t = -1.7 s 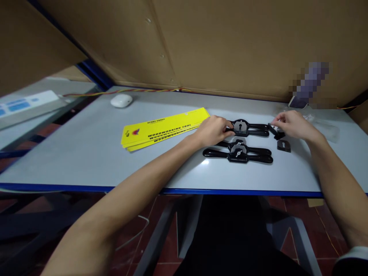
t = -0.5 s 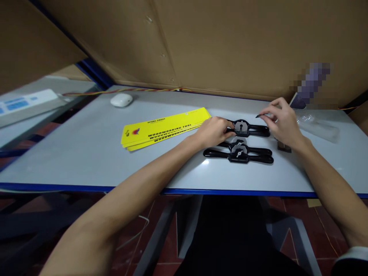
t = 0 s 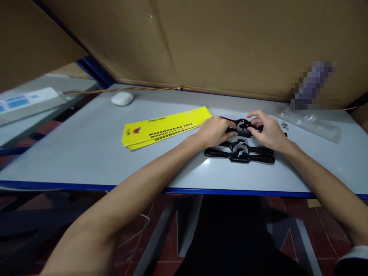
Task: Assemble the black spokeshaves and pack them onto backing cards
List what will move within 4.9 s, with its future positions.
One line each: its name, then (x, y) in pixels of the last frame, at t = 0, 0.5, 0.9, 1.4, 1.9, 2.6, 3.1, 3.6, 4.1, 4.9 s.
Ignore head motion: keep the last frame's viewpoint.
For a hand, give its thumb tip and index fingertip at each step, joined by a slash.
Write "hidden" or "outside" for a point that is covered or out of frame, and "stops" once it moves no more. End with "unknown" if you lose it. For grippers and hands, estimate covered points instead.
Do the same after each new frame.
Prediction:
black spokeshave cap plate: (244, 125) (244, 127) (244, 131) stops
silver thumb screw: hidden hidden (284, 123) (283, 125) (276, 124) (245, 121) (244, 124) (244, 125) (244, 126) (244, 129)
left hand: (234, 133)/(235, 129) (234, 133)/(234, 129) (235, 131)/(234, 130) (235, 127)/(236, 125) (239, 121)/(243, 117) (239, 132)/(241, 124) (237, 133)/(242, 123) (238, 132)/(241, 123) stops
right hand: (249, 128)/(243, 122) (244, 128)/(241, 123) (283, 120)/(286, 121) (285, 129)/(282, 128) (275, 123)/(277, 126) (244, 121)/(247, 122) (240, 125)/(247, 125) (239, 125)/(247, 125) (240, 125)/(248, 125) (240, 131)/(247, 130)

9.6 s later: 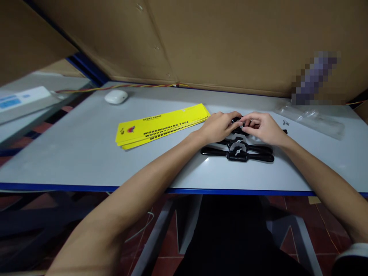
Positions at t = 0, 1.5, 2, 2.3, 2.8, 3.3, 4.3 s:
left hand: (241, 123)/(240, 120) (240, 127)/(241, 120) (233, 124)/(238, 120) (235, 125)/(236, 125) stops
right hand: (240, 130)/(239, 126) (247, 125)/(243, 127) (245, 129)/(240, 124) stops

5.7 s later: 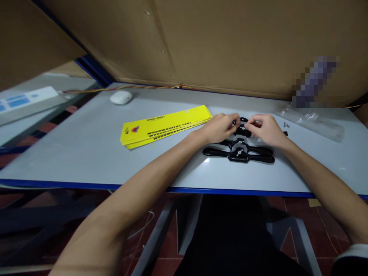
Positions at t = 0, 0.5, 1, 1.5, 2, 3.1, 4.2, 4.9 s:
right hand: (240, 125)/(247, 130) (241, 128)/(248, 133) (245, 130)/(239, 128) (244, 130)/(239, 128) (243, 130)/(240, 128) (243, 128)/(249, 131) (246, 131)/(237, 127) (243, 131)/(242, 128)

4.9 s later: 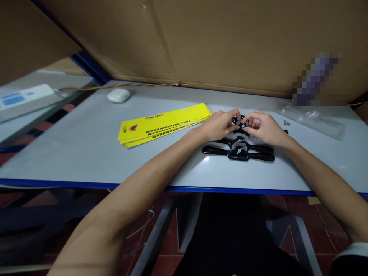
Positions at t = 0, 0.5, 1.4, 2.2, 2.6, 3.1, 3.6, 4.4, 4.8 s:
black spokeshave with blade: (242, 127) (242, 128) (242, 127) (242, 128) (242, 128) (242, 127) (244, 127) (244, 123) (243, 119)
left hand: (236, 127)/(239, 122) (238, 129)/(239, 122) (237, 126)/(239, 123) (236, 125)/(238, 123) (236, 125)/(238, 123) (237, 125)/(238, 123) (241, 126)/(234, 130) (240, 121)/(230, 130) (241, 120)/(231, 125)
right hand: (243, 129)/(242, 126) (241, 128)/(245, 126) (248, 128)/(248, 127) (249, 128)/(248, 129) (248, 128)/(248, 130) (248, 127)/(247, 123) (251, 131)/(258, 133) (249, 129)/(253, 129) (248, 119)/(244, 119)

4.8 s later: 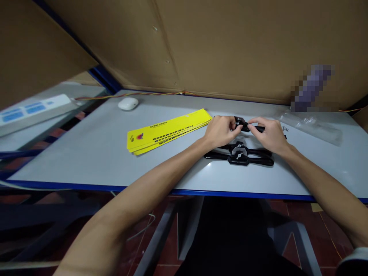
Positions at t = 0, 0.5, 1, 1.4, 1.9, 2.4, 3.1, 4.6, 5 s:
black spokeshave with blade: (243, 125) (241, 123) (242, 126) (241, 135) (240, 140) stops
slotted steel blade: hidden hidden hidden hidden (285, 149) (285, 149) (285, 149) (282, 149) (276, 130)
left hand: (242, 126)/(232, 131) (238, 126)/(234, 128) (237, 128)/(235, 127) (231, 118)/(226, 128) (230, 119)/(227, 126) (232, 124)/(232, 125) (233, 126)/(232, 128) (233, 124)/(233, 125) (233, 126)/(234, 126)
right hand: (248, 125)/(244, 125) (247, 126)/(241, 127) (248, 127)/(249, 135) (251, 132)/(260, 140) (264, 128)/(265, 133) (282, 148)/(284, 138) (272, 142)/(281, 142) (281, 153)/(283, 146) (268, 137)/(270, 130)

